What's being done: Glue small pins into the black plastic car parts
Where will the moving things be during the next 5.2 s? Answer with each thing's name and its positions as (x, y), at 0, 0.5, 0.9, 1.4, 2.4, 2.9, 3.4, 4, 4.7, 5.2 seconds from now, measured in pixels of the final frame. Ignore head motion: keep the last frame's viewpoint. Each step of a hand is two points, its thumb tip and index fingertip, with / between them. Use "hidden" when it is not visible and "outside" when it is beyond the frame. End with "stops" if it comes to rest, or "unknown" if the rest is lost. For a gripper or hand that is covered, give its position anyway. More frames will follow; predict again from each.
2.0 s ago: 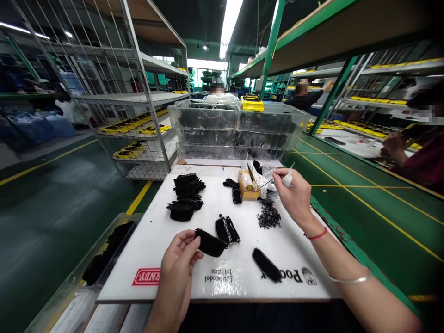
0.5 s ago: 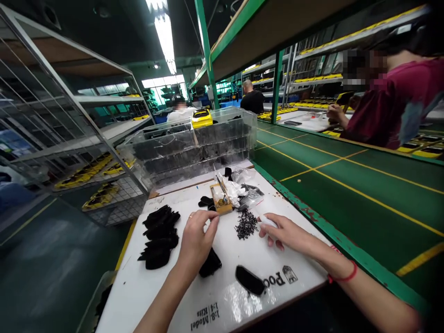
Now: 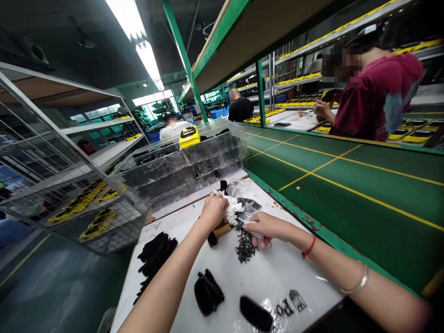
white glue bottle with thin nozzle: (255, 232) (250, 223) (254, 223) (255, 229) (287, 250) (283, 275) (280, 286) stops
black plastic car part: (203, 296) (203, 296) (203, 296) (203, 296) (203, 296) (203, 296) (203, 296) (203, 296) (204, 290) (202, 319)
left hand: (226, 205)/(228, 208) (233, 208)/(237, 211) (236, 207)/(238, 212) (238, 206)/(240, 211) (238, 206)/(238, 210) (239, 211)/(243, 212) (230, 277)/(233, 273) (211, 309)/(214, 301) (206, 292)/(199, 281) (205, 312)/(204, 307)
right hand: (242, 227)/(249, 232) (241, 219)/(245, 224) (244, 215)/(244, 224) (245, 214)/(241, 225) (279, 251)/(271, 246) (280, 283)/(271, 263) (272, 292)/(270, 280) (270, 286)/(275, 284) (268, 289)/(273, 285) (266, 291)/(272, 288)

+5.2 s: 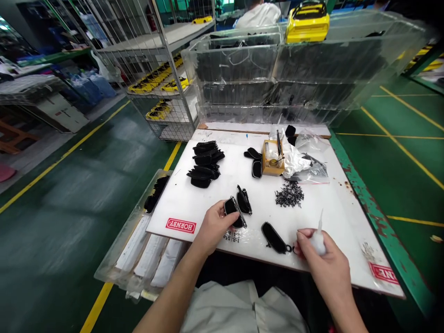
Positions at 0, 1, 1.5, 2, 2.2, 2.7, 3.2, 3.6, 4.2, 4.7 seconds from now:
white glue bottle with thin nozzle: (318, 241) (300, 242) (300, 239) (303, 238) (302, 240) (306, 241) (302, 243) (307, 241) (313, 245) (309, 245)
black plastic car part: (234, 213) (265, 229) (265, 229) (267, 229) (271, 232) (271, 232) (271, 233) (273, 234) (276, 232) (276, 231)
left hand: (241, 211)/(238, 208) (272, 234)/(270, 229) (272, 234)/(266, 223) (274, 235)/(267, 221) (276, 237)/(270, 222) (277, 239)/(271, 233) (278, 239)/(271, 234) (279, 240)/(272, 236) stops
right hand: (298, 234)/(299, 236) (281, 237)/(279, 233) (279, 235)/(278, 235) (283, 235)/(281, 234) (285, 236)/(283, 235) (285, 239)/(283, 233) (285, 241)/(282, 236) (286, 242)/(283, 236) (290, 242)/(287, 232) (290, 241)/(285, 231)

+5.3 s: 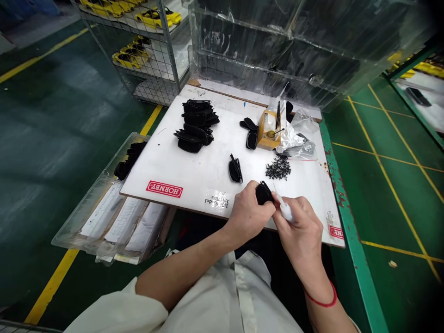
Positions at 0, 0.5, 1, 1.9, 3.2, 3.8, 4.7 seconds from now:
white glue bottle with thin nozzle: (285, 210) (297, 209) (299, 213) (311, 231) (296, 216) (302, 219) (313, 225)
black plastic car part: (264, 194) (267, 195) (264, 197) (271, 214) (259, 195) stops
left hand: (270, 202)/(262, 201) (273, 203)/(264, 200) (272, 201)/(271, 199) (275, 217)/(275, 214) (264, 199)/(260, 190) stops
right hand: (277, 206)/(273, 195) (280, 204)/(277, 193) (281, 207)/(279, 198) (286, 218)/(294, 210) (295, 217)/(292, 202) unknown

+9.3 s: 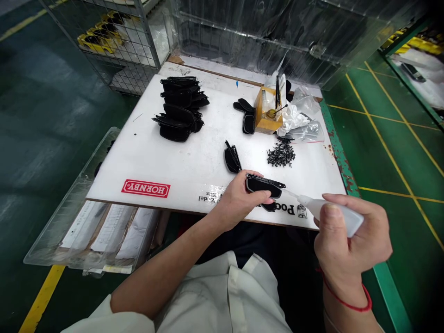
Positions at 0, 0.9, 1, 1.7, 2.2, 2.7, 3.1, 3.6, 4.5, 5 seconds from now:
white glue bottle with thin nozzle: (337, 216) (338, 215) (340, 216) (330, 212) (321, 208) (323, 209) (321, 208) (317, 205) (333, 116) (366, 105)
thin metal pick tool: (280, 109) (280, 109) (280, 109) (280, 109) (280, 109) (280, 109) (280, 109) (280, 109) (280, 109) (306, 109)
right hand: (327, 206)/(328, 197) (326, 205)/(327, 198) (327, 206)/(328, 197) (320, 203)/(321, 193) (311, 201)/(312, 191) (312, 200)/(313, 190) (310, 200)/(310, 190) (306, 199)/(308, 189) (307, 118)/(319, 117) (337, 100)/(334, 99)

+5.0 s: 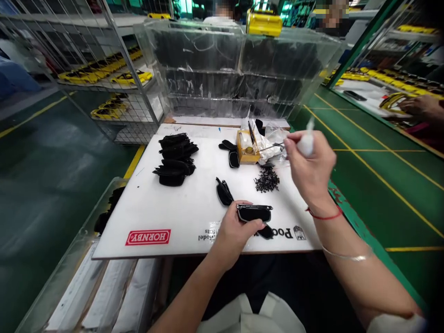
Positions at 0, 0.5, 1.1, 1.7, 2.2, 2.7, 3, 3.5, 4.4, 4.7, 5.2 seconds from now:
white glue bottle with thin nozzle: (306, 143) (327, 203) (319, 204) (308, 203) (309, 204) (322, 148) (280, 134) (277, 168) (276, 174) (276, 175) (288, 213)
black plastic car part: (254, 213) (255, 213) (255, 214) (255, 214) (255, 214) (254, 215) (255, 215) (256, 219) (233, 239) (239, 244) (270, 261)
thin metal pick tool: (271, 147) (282, 201) (275, 201) (270, 201) (272, 202) (282, 153) (259, 142) (254, 146) stops
left hand: (263, 221)/(253, 207) (264, 221)/(254, 208) (264, 221)/(254, 208) (264, 222)/(254, 208) (263, 222)/(254, 208) (263, 222)/(254, 208) (264, 221)/(254, 209) (263, 221)/(256, 212) (238, 233)/(234, 231) (237, 223)/(240, 235) (270, 227)/(273, 242)
right hand: (287, 142)/(285, 140) (298, 198)/(299, 194) (291, 199)/(292, 194) (283, 199)/(284, 194) (286, 200)/(286, 194) (299, 145)/(301, 142) (272, 133)/(270, 130) (264, 172)/(265, 172) (256, 182)/(258, 184) (261, 180)/(262, 185) (271, 224)/(273, 227)

